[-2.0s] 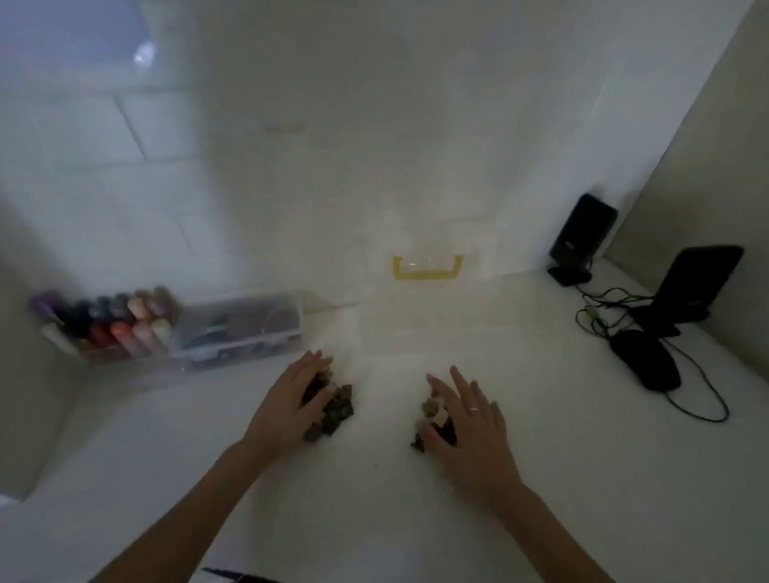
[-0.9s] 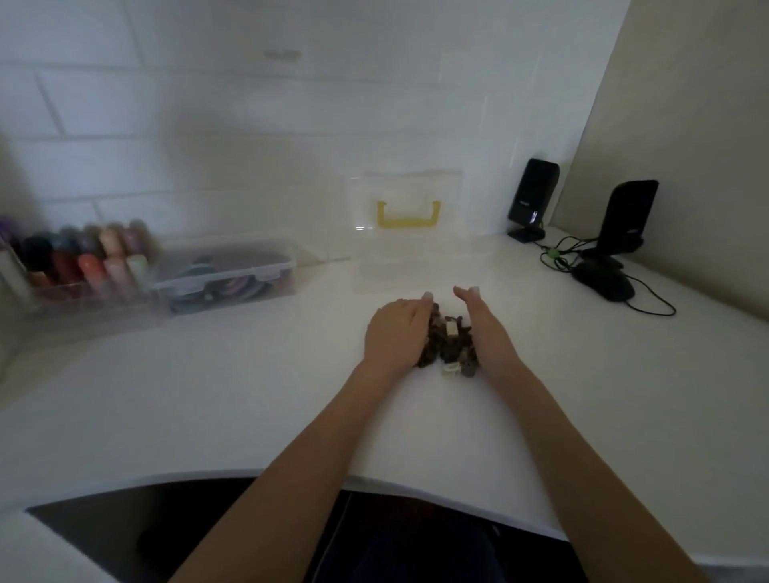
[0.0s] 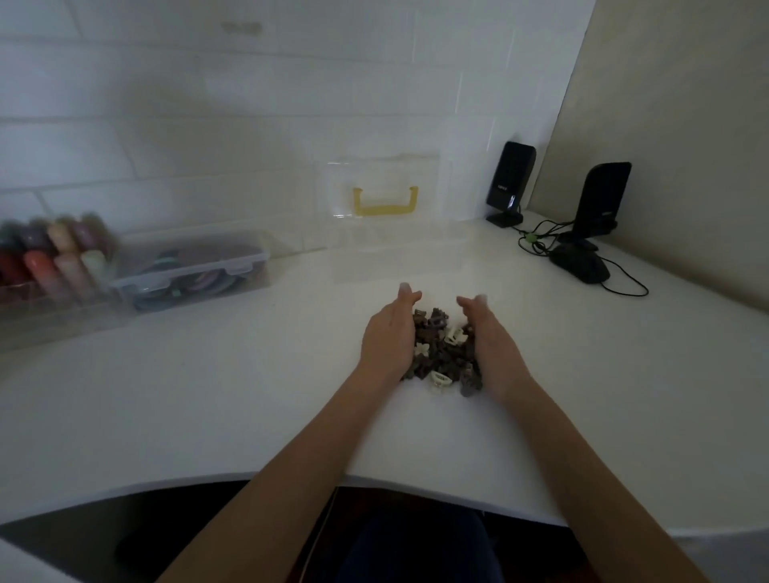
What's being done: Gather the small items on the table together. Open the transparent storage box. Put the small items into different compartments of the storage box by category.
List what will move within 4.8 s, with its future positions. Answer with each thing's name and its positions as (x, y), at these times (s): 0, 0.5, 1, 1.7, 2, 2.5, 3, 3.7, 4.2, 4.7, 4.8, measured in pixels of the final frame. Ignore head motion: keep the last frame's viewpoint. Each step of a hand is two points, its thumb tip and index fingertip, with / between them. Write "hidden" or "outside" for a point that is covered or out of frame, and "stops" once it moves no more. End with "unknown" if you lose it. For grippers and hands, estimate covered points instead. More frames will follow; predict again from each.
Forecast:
clear storage box with yellow handle: (392, 243) (392, 243) (382, 249) (370, 299) (382, 281) (393, 283) (392, 286) (398, 274) (386, 283) stops
dark brown square hair clip: hidden hidden hidden hidden hidden hidden (464, 324) (313, 301) (319, 323) stops
left hand: (400, 283)/(421, 290) (365, 280)/(384, 277) (279, 284)/(306, 281) (292, 288)/(296, 280) (298, 275)/(295, 252) (310, 277)/(308, 240) (296, 244)/(304, 248) (300, 240)/(305, 258) (300, 250)/(297, 257) stops
right hand: (472, 293)/(450, 296) (422, 287)/(416, 254) (374, 261)/(380, 263) (451, 270)/(429, 251) (466, 327)/(464, 315) (457, 339)/(448, 312) (453, 326)/(459, 312) (299, 285)/(300, 288) (437, 308)/(435, 315) (443, 349)/(445, 338) (432, 356)/(442, 346)

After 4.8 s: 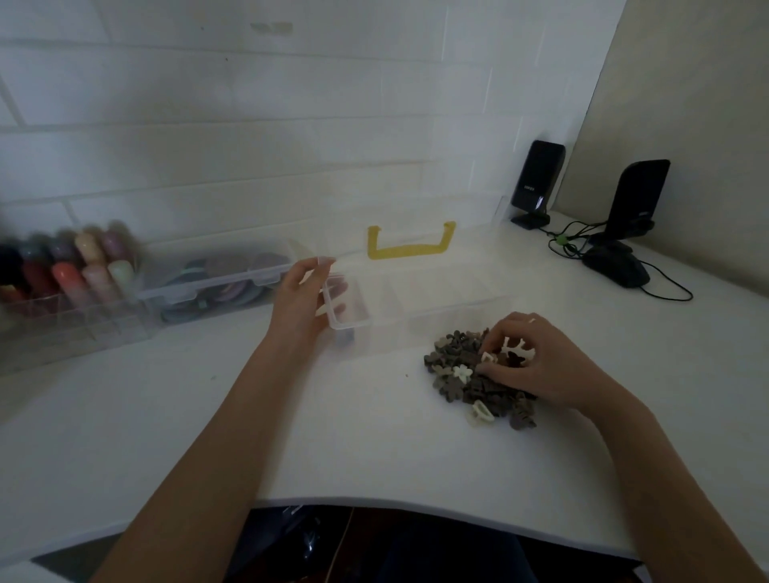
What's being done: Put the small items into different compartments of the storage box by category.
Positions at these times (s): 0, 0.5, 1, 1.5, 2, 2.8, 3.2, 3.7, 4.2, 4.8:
clear storage box with yellow handle: (415, 291) (406, 298) (403, 296) (411, 296) (413, 292) (419, 293) (424, 243) (415, 248) (414, 257) (427, 259)
cream square hair clip: (488, 358) (462, 315) (354, 302) stops
small brown hair clip: hidden hidden hidden hidden hidden (474, 306) (387, 311) stops
dark flower hair clip: hidden hidden hidden hidden hidden hidden hidden (466, 333) (434, 319) (440, 275)
left hand: (331, 259)/(332, 263) (323, 268)/(328, 277) (338, 282)/(336, 276) (341, 282)/(348, 274) (344, 283)/(356, 273) (350, 282)/(347, 274) (354, 281)/(339, 236) (348, 266)/(327, 224) (343, 267)/(324, 220) (354, 275)/(336, 221)
right hand: (475, 369)/(485, 358) (455, 320)/(454, 299) (439, 289)/(438, 299) (503, 338)/(474, 325) (492, 338)/(474, 319) (457, 323)/(479, 302) (396, 296)/(385, 265) (455, 328)/(441, 319) (432, 330)/(440, 320) (440, 277)/(436, 270)

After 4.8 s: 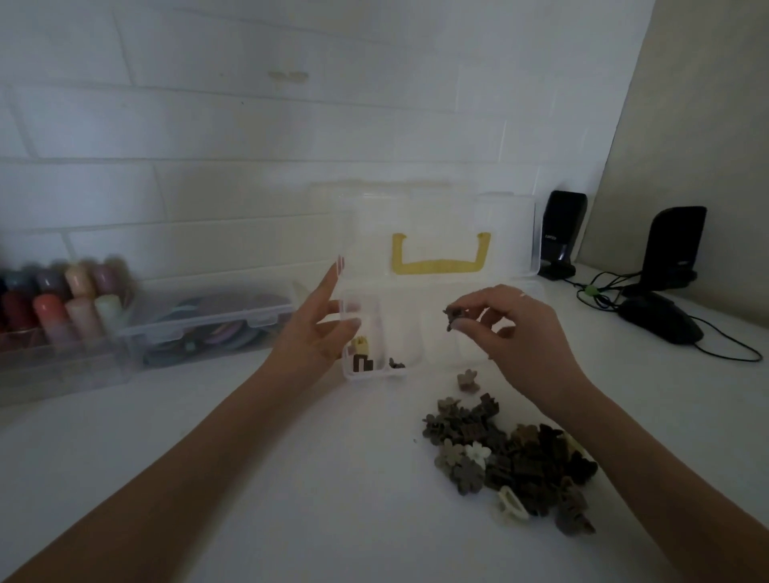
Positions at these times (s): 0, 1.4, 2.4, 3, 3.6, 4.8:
dark flower hair clip: (454, 316) (424, 353) (424, 353) (424, 353) hidden hidden
tan flower hair clip: (467, 381) (443, 337) (427, 343) (427, 343) hidden hidden
olive flower hair clip: (448, 406) (448, 406) (448, 406) (444, 405) (432, 343) (428, 350)
left hand: (357, 317)/(340, 258) (344, 300)/(336, 264) (352, 303)/(342, 268) (348, 301)/(339, 266) (350, 300)/(339, 266) (356, 309)/(345, 263)
right hand: (454, 320)/(449, 311) (440, 347)/(437, 330) (448, 369)/(439, 367) (442, 402)/(411, 385) (422, 365)/(440, 335) (447, 334)/(438, 329)

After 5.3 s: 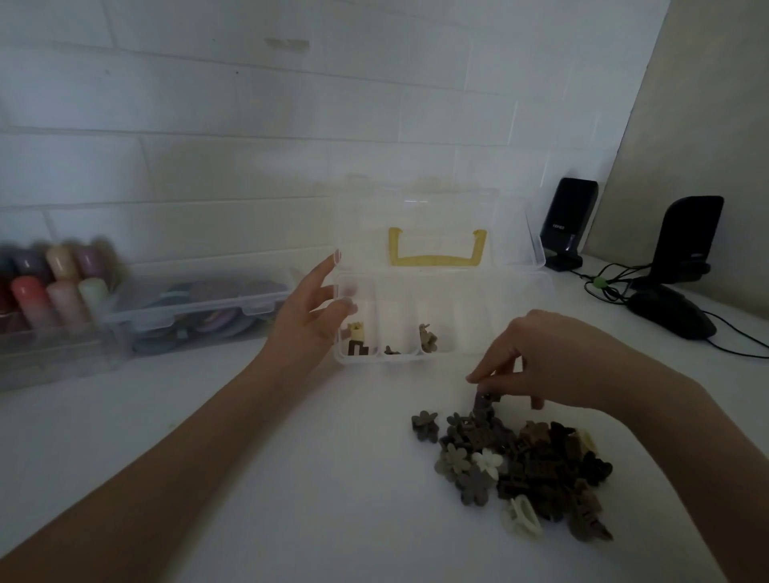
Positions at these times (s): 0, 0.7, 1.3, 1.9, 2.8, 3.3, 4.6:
clear storage box with yellow handle: (439, 292) (439, 286) (470, 283) (457, 291) (454, 292) (463, 287) (446, 291)
gray-brown square hair clip: (487, 399) (434, 341) (413, 328) (345, 355) stops
gray flower hair clip: (425, 424) (425, 424) (425, 424) (425, 424) (406, 375) (424, 335) (456, 306)
left hand: (343, 294)/(340, 249) (343, 295)/(341, 250) (382, 306)/(365, 252) (364, 300)/(350, 253) (364, 297)/(348, 252) (369, 303)/(357, 249) (344, 302)/(350, 257)
right hand: (474, 385)/(460, 380) (442, 335)/(443, 333) (417, 334)/(423, 321) (438, 393)/(431, 385) (394, 396)/(394, 358) (411, 351)/(436, 343) (479, 310)/(457, 312)

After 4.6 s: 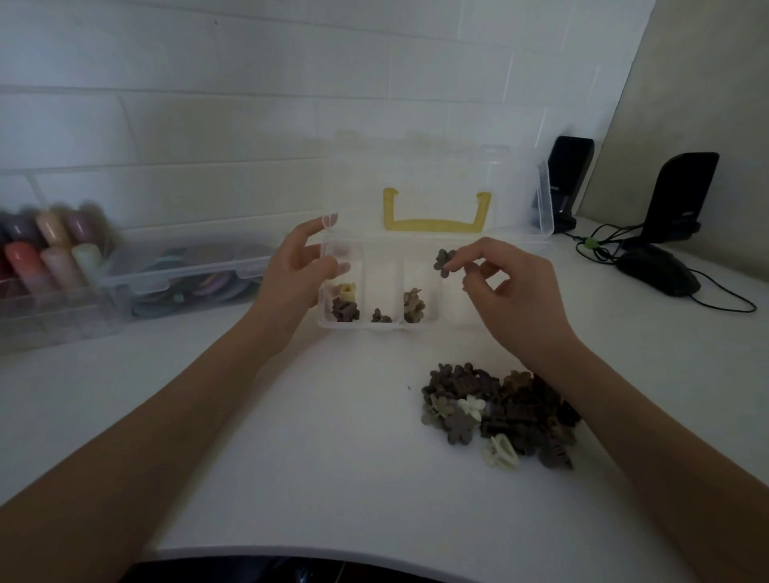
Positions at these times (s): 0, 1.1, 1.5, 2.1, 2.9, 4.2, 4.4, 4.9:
clear storage box with yellow handle: (437, 250) (431, 254) (427, 257) (420, 254) (438, 260) (417, 265) stops
gray flower hair clip: (445, 262) (411, 276) (427, 320) stops
gray-brown flower hair clip: (442, 377) (442, 377) (442, 377) (420, 354) (427, 287) (415, 295) stops
brown square hair clip: hidden hidden hidden (462, 375) (462, 375) (411, 315) (405, 348) (424, 358)
left hand: (337, 263)/(341, 219) (331, 269)/(340, 247) (331, 254)/(333, 257) (333, 250)/(338, 253) (346, 270)/(350, 269) (337, 264)/(342, 267) stops
right hand: (468, 267)/(447, 270) (432, 319)/(411, 307) (434, 326)/(419, 338) (416, 366)/(416, 349) (424, 292)/(433, 292) (418, 317)/(428, 306) (409, 315)/(423, 304) (408, 356)/(387, 332)

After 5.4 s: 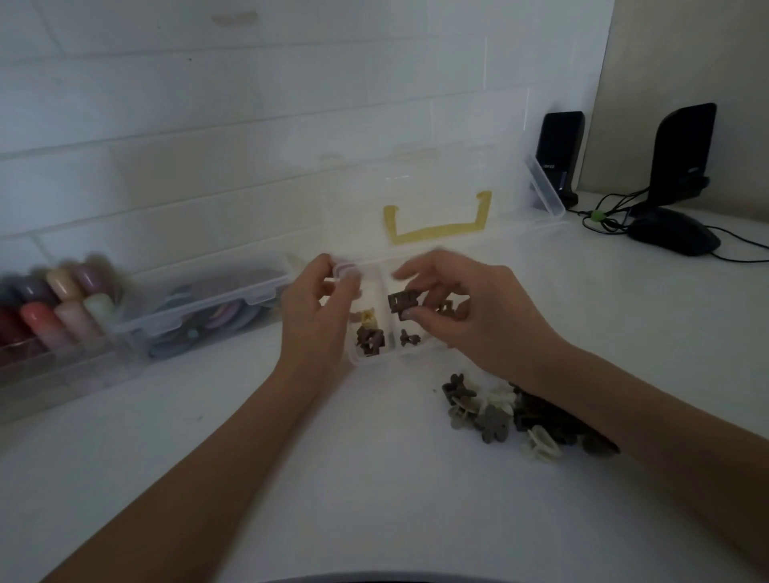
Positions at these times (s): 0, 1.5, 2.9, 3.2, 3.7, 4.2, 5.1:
bunch of dark small hair clips: (483, 409) (483, 409) (483, 409) (483, 409) (483, 409) (483, 409) (452, 396)
bunch of brown and cream small hair clips: (547, 421) (547, 421) (547, 421) (547, 421) (547, 421) (547, 421) (481, 401)
brown square hair clip: (404, 302) (355, 306) stops
dark gray flower hair clip: hidden hidden (461, 240) (433, 284) (435, 283) (427, 285) (427, 285)
left hand: (354, 272)/(359, 282) (333, 260)/(352, 273) (344, 262)/(350, 283) (343, 262)/(346, 282) (345, 263)/(349, 283) (343, 267)/(358, 275) (333, 262)/(354, 279)
right hand: (405, 309)/(400, 281) (418, 310)/(431, 329) (460, 240)/(473, 241) (442, 280)/(451, 285) (441, 296)/(431, 306) (558, 305)/(534, 310) (429, 413)/(410, 356)

